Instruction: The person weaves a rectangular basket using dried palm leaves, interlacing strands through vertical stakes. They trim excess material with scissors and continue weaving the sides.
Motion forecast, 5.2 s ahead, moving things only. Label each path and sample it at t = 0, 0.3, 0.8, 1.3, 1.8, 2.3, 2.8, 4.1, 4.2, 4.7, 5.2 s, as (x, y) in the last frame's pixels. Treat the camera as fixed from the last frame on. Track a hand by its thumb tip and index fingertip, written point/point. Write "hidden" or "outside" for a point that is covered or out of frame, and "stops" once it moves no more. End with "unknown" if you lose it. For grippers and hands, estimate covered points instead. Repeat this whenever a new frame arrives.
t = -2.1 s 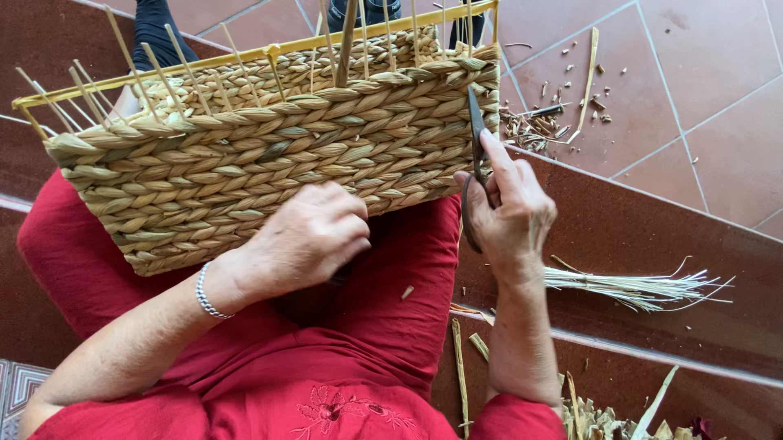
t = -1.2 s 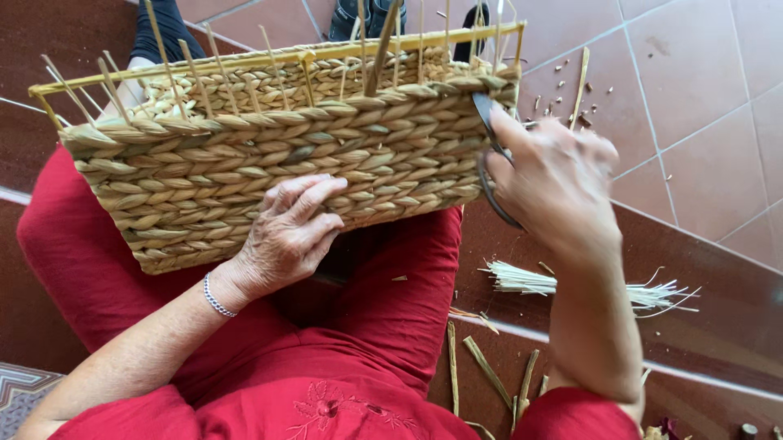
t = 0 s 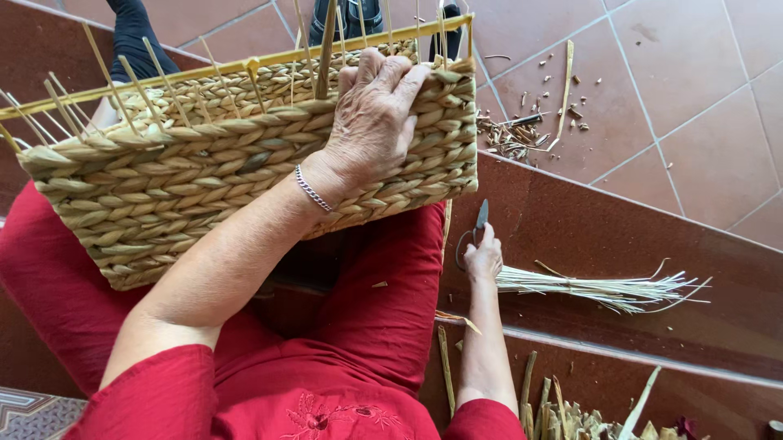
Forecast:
rectangular woven basket: (254, 159) (254, 155) (277, 138) (245, 159) (259, 153) (236, 152) (210, 162) (200, 272) (189, 266) (229, 285) (177, 269)
black metal scissors: (476, 232) (471, 235) (462, 256) (462, 256) (462, 256) (462, 256) (462, 256) (462, 256) (462, 256) (462, 256) (472, 243)
left hand: (407, 117)/(422, 73) (406, 127)/(427, 80) (130, 229)/(38, 206) (120, 160)/(40, 124) (125, 122)/(122, 129) (196, 221)/(94, 186) (162, 211)/(97, 174) (80, 361)/outside (97, 341)/(35, 336) (221, 284)/(212, 283) (290, 290)/(276, 269)
right hand: (463, 233)/(490, 200) (457, 239)/(481, 210) (467, 182)/(475, 171) (255, 171)/(223, 149) (197, 155)/(172, 139) (138, 165)/(93, 137) (148, 90)/(122, 67) (441, 214)/(452, 204) (461, 228)/(468, 210) (470, 282)/(476, 278) (446, 252)/(473, 239)

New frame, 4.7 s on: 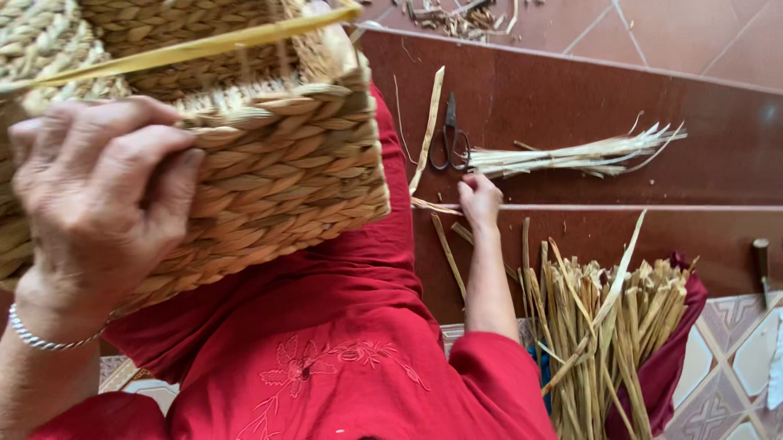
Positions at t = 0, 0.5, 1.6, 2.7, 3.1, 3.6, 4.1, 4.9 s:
rectangular woven basket: (202, 147) (142, 130) (157, 142) (179, 129) (177, 130) (167, 131) (129, 138) (214, 107)
black metal scissors: (449, 137) (448, 130) (482, 150) (398, 176) (387, 170) (481, 167) (469, 119) (457, 135)
left hand: (194, 150)/(183, 139) (266, 148)/(242, 112) (285, 137)/(277, 125) (286, 116)/(285, 103) (279, 116)/(294, 98) (298, 105)/(282, 119) (268, 143)/(266, 82) (298, 148)/(297, 94)
right hand: (455, 173)/(460, 168) (427, 153)/(450, 133) (489, 177)/(497, 131) (411, 207)/(385, 159) (415, 197)/(376, 156) (497, 204)/(493, 155) (449, 113)/(465, 87) (419, 121)/(430, 123)

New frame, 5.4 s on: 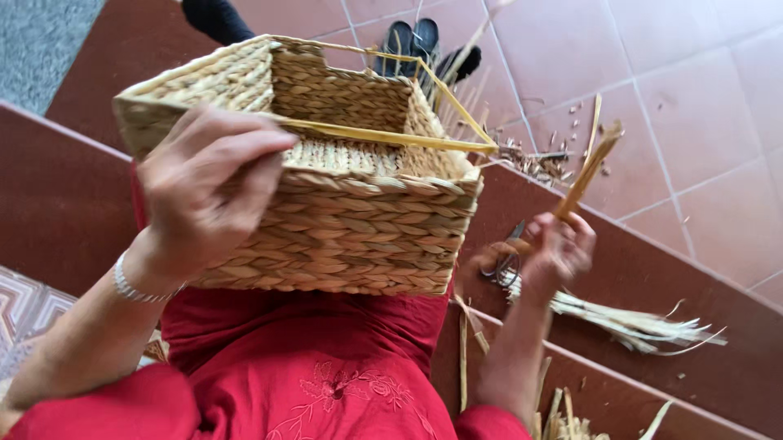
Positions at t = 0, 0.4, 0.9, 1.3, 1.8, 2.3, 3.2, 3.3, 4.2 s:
long dried leaf strand: (560, 214) (461, 288) (399, 323) (405, 288) (395, 188) (332, 161) (341, 211) (363, 222) (424, 203)
left hand: (279, 152)/(283, 144) (359, 141)/(365, 117) (369, 141)/(380, 121) (377, 136)/(404, 108) (376, 142)/(403, 113) (324, 160)/(351, 140) (385, 302)/(389, 279) (383, 319)/(410, 288) (397, 174)/(402, 176)
right hand: (559, 211)/(571, 206) (511, 258)/(516, 266) (525, 303)/(512, 317) (439, 238)/(445, 262) (428, 191)/(435, 168) (416, 179)/(415, 168) (424, 215)/(419, 215) (426, 229)/(419, 227) (479, 199)/(492, 194)

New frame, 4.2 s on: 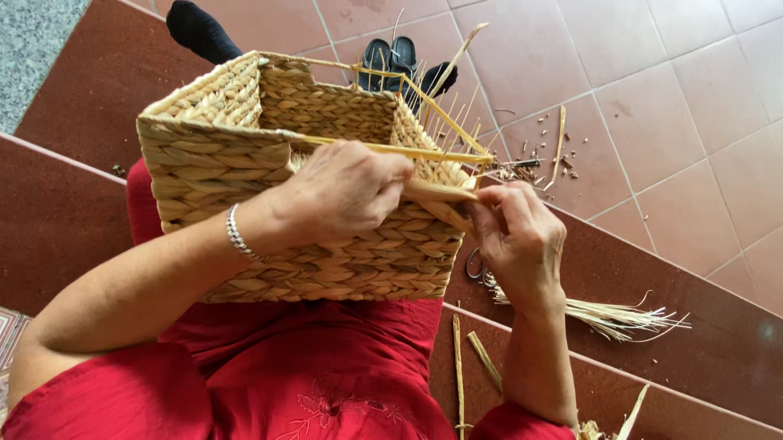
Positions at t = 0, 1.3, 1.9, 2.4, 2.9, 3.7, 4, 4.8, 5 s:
long dried leaf strand: (440, 202) (437, 236) (452, 218) (457, 232) (444, 218) (455, 232) (453, 223) (489, 204) (480, 214)
left hand: (396, 180)/(399, 183) (404, 179)/(399, 174) (422, 176)/(434, 169) (432, 217)/(412, 200) (415, 194)/(412, 189) (434, 171)/(427, 144) (429, 175)/(433, 160) (447, 190)/(457, 161) (432, 219)/(466, 183)
right hand: (473, 201)/(484, 195) (434, 200)/(468, 213) (453, 232)/(460, 217) (480, 189)/(490, 183) (443, 186)/(476, 199) (461, 211)/(475, 214) (453, 252)/(469, 239) (499, 212)/(507, 196) (484, 232)/(511, 216)

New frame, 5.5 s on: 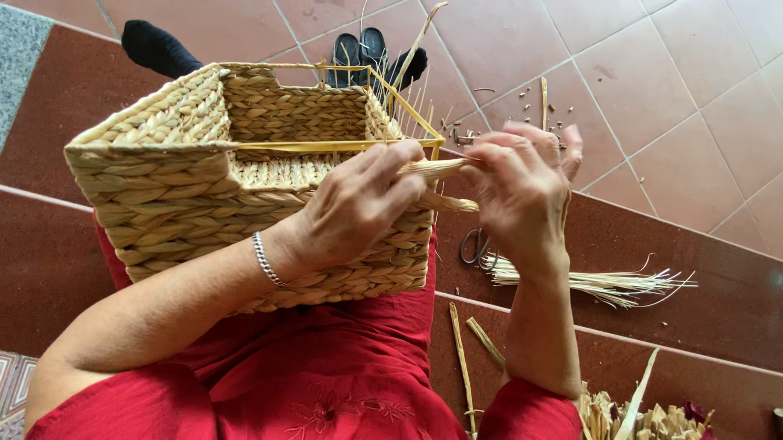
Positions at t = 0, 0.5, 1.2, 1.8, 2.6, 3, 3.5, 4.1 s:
long dried leaf strand: (450, 171) (425, 197) (456, 194) (438, 137) (430, 175) (450, 168) (484, 187) (494, 200)
left hand: (415, 190)/(419, 176) (405, 178)/(398, 176) (415, 166)/(412, 157) (417, 159)/(434, 150) (425, 165)/(412, 150) (411, 164)/(424, 160) (418, 180)/(424, 172) (425, 200)/(416, 208)
right hand: (457, 168)/(472, 153) (423, 179)/(451, 187) (480, 226)/(492, 218) (425, 196)/(430, 180) (437, 168)/(429, 161) (474, 136)/(464, 141) (526, 150)/(522, 152) (515, 188)/(506, 192)

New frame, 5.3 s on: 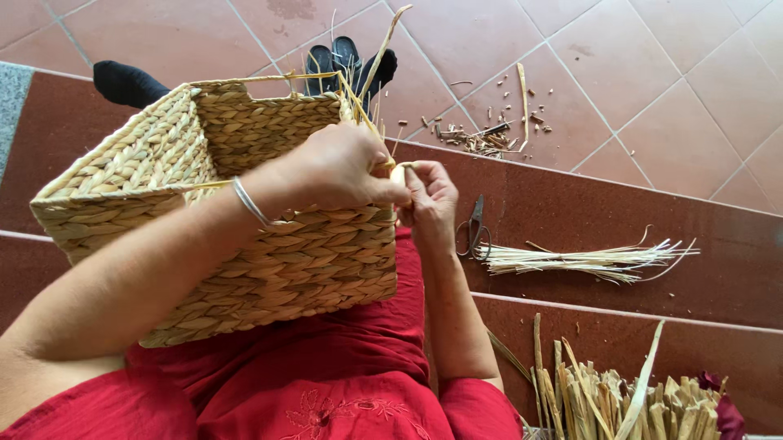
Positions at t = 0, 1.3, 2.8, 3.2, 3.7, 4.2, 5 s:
rectangular woven basket: (226, 208) (300, 169) (335, 154) (328, 154) (329, 153) (322, 152) (322, 152)
long dried leaf strand: (400, 181) (283, 169) (272, 206) (264, 210) (252, 216) (248, 206) (252, 211)
left hand: (403, 197)/(370, 185) (155, 149)/(158, 133) (214, 163)/(207, 165) (196, 162)/(192, 148) (191, 145)/(189, 141) (224, 169)/(213, 147) (208, 172)/(197, 164)
right hand: (410, 169)/(407, 168) (463, 94)/(459, 94) (226, 157)/(229, 153) (217, 159)/(221, 154) (222, 162)/(221, 161) (197, 148)/(194, 136) (226, 147)/(233, 136)

